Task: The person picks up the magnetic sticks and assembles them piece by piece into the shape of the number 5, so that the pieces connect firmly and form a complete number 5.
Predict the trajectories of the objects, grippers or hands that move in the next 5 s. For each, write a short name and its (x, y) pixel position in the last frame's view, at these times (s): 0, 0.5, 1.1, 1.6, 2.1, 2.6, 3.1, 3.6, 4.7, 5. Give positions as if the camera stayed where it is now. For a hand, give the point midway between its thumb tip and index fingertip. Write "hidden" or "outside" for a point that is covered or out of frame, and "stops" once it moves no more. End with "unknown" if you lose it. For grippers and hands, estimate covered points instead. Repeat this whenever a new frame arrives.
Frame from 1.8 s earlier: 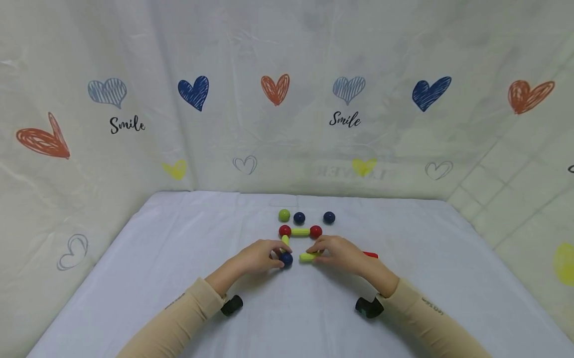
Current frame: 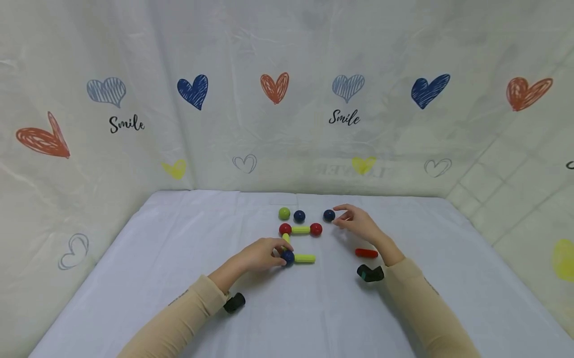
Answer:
dark blue magnetic ball: (329, 216) (329, 216) (329, 215) (332, 213) (330, 217) (327, 231) (326, 249) (322, 255) stops
right hand: (341, 217) (340, 216) (336, 216) (339, 215) (337, 220) (333, 234) (333, 252) (329, 259) (339, 252) (357, 249)

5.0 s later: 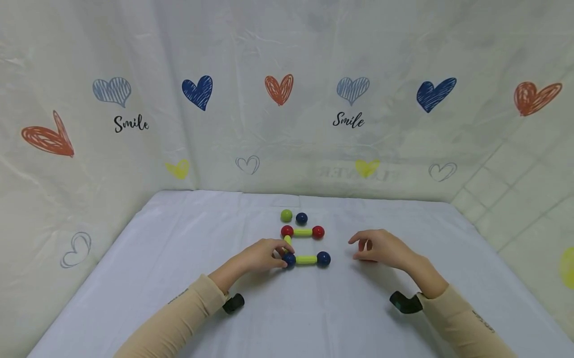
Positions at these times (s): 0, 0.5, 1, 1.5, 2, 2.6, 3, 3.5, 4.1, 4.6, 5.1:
red magnetic stick: hidden (368, 256) (367, 257) (353, 257) (339, 266) (335, 274) (330, 276) stops
left hand: (298, 261) (298, 261) (298, 262) (298, 261) (298, 261) (298, 261) (298, 261) (298, 261) (298, 262) (299, 243) (298, 211)
right hand: (359, 253) (376, 262) (377, 261) (362, 262) (346, 268) (342, 277) (339, 278) (336, 277) (342, 266) (329, 262) (329, 262)

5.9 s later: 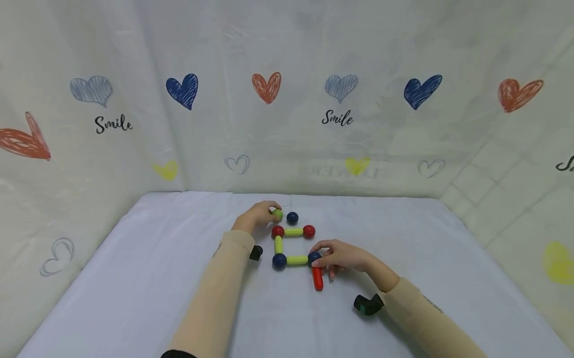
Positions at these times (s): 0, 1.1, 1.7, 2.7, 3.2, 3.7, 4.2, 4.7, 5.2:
green magnetic ball: (277, 216) (273, 214) (276, 228) (298, 282) (315, 294) (317, 293) (318, 289) stops
left hand: (288, 215) (284, 215) (287, 230) (310, 286) (323, 298) (327, 298) (328, 293) (327, 289) (302, 265)

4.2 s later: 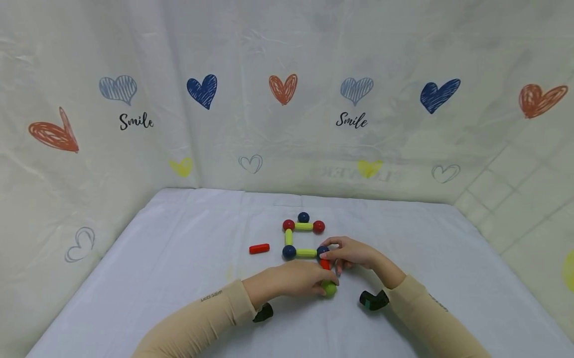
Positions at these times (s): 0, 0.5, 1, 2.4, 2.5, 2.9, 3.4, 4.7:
red magnetic stick: (259, 249) (259, 249) (259, 249) (259, 249) (259, 249) (260, 248) (267, 256) (297, 288)
left hand: (339, 294) (338, 290) (314, 265) (260, 249) (262, 249) (264, 252) (271, 260) (308, 291)
right hand: (328, 254) (328, 254) (327, 254) (328, 254) (328, 255) (332, 265) stops

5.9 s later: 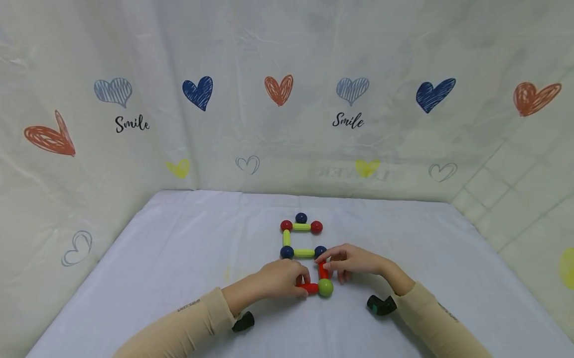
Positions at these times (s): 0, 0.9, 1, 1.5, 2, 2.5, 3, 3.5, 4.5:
dark blue magnetic ball: (300, 218) (300, 218) (300, 218) (300, 218) (300, 218) (302, 217) (294, 206) (276, 249) (286, 285)
left hand: (315, 293) (314, 281) (311, 268) (302, 217) (311, 215) (311, 216) (305, 206) (285, 250) (295, 288)
right hand: (329, 267) (331, 288) stops

